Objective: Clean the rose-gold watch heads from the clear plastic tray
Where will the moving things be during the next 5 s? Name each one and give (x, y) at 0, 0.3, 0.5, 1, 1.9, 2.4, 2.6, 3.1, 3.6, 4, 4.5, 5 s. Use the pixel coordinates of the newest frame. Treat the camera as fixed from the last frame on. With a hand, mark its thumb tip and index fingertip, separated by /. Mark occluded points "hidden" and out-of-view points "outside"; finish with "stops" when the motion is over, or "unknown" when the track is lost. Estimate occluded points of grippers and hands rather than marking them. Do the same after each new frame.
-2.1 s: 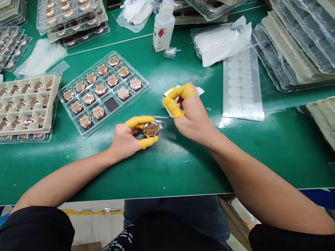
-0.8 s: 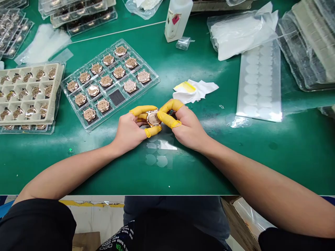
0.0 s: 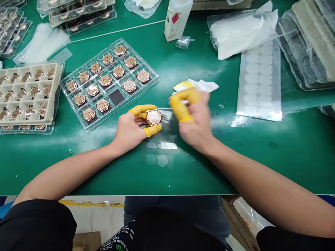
small yellow and white scraper: (183, 86) (183, 88) (193, 84) (163, 121) (156, 122) (164, 120) (158, 123) (156, 115) (154, 118) (156, 117) stops
right hand: (175, 100)/(173, 104) (180, 90)/(189, 85) (185, 85)/(196, 81) (163, 123)/(168, 123) (171, 123)/(160, 128) (180, 114)/(168, 123) (166, 116)/(163, 129) (167, 109)/(161, 118) (165, 110)/(163, 124) (167, 111)/(161, 121) (169, 110)/(161, 118) (165, 111)/(161, 122)

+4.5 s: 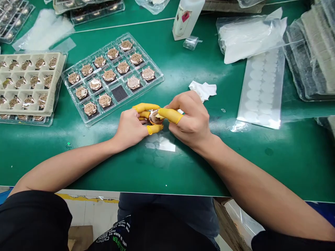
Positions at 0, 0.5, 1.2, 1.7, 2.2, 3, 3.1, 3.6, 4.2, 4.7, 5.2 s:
rose-gold watch head: (155, 117) (156, 117) (156, 117) (156, 116) (173, 103) (138, 96) (135, 96) (119, 93) stops
rose-gold watch head: (105, 100) (105, 100) (105, 100) (105, 100) (105, 100) (104, 104) (101, 101) (165, 122) (161, 120) (160, 118) (160, 116)
small yellow and white scraper: (160, 116) (159, 115) (164, 114) (164, 119) (171, 105) (185, 82) stops
left hand: (163, 130)/(160, 110) (163, 131)/(161, 111) (163, 130)/(160, 109) (162, 131)/(160, 109) (165, 129)/(162, 109) (168, 139)/(167, 137) (167, 137)/(167, 136) (169, 136)/(164, 113) (166, 135)/(162, 113) (165, 133)/(158, 111) (165, 128)/(157, 109)
right hand: (172, 109)/(163, 118) (168, 111)/(163, 121) (176, 109)/(167, 118) (172, 115)/(163, 115) (172, 100)/(173, 89) (109, 103)/(108, 98) (111, 104)/(104, 99) (156, 125)/(168, 107) (163, 109)/(168, 98) (187, 81)/(193, 72) (174, 100)/(169, 100)

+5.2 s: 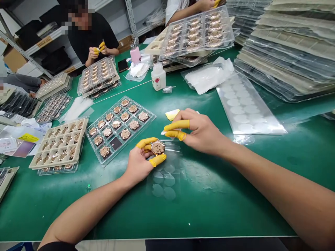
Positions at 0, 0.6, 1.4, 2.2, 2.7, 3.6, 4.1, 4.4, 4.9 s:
small white wiping cloth: (166, 132) (165, 147) (166, 148) (166, 153) (164, 152) (166, 152) (171, 131) stops
right hand: (167, 134)/(163, 134) (160, 146)/(159, 146) (160, 147)/(165, 143) (161, 151)/(158, 150) (159, 147)/(161, 145) (158, 151)/(160, 149) (169, 143)/(166, 130) (171, 145)/(171, 141) (167, 140)/(173, 138)

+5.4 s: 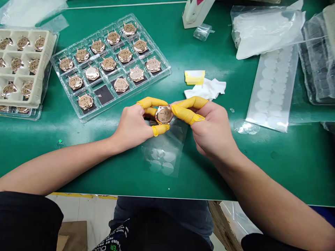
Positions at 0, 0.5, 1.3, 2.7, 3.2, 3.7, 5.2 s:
small yellow and white scraper: (195, 77) (195, 77) (195, 77) (195, 77) (195, 77) (197, 74) (169, 123)
right hand: (168, 110)/(172, 110) (166, 110)/(170, 112) (167, 110)/(171, 113) (164, 111)/(168, 113) (177, 101)/(178, 104) (187, 88)/(194, 78) (181, 124)/(164, 127)

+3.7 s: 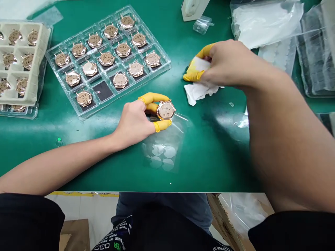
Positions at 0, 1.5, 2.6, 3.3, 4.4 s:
small yellow and white scraper: (197, 68) (170, 118) (179, 111) (182, 110) hidden
right hand: (187, 83)/(194, 72) (182, 119)/(166, 122) (172, 116)/(172, 108) (178, 111)/(173, 105) unknown

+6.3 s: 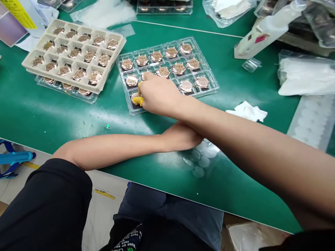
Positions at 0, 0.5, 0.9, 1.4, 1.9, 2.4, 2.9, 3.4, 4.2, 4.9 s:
rose-gold watch head: (158, 88) (149, 97) hidden hidden hidden hidden hidden hidden hidden hidden
rose-gold watch head: (136, 99) (220, 113) (219, 123) (215, 121) (212, 123) (213, 121) (213, 121) (215, 119) (223, 123) (216, 117)
small white wiping cloth: hidden hidden hidden (247, 113) (232, 128) (233, 129) (231, 129) (224, 120) (235, 106) (235, 106)
left hand: (203, 132)/(208, 135) (214, 138)/(212, 125) (217, 138)/(217, 117) (212, 135)/(214, 117) (212, 136)/(215, 118) (211, 136)/(216, 117) (212, 136)/(215, 116) (216, 133)/(212, 112) (221, 139)/(219, 117) (216, 132)/(214, 111)
right hand: (134, 101)/(141, 97) (205, 107)/(216, 92) (222, 117)/(223, 107) (247, 109)/(248, 111) (218, 123)/(219, 121) (217, 124)/(215, 122) (218, 122)/(215, 122) (228, 112)/(225, 110) (228, 115)/(227, 117) (219, 119)/(218, 118)

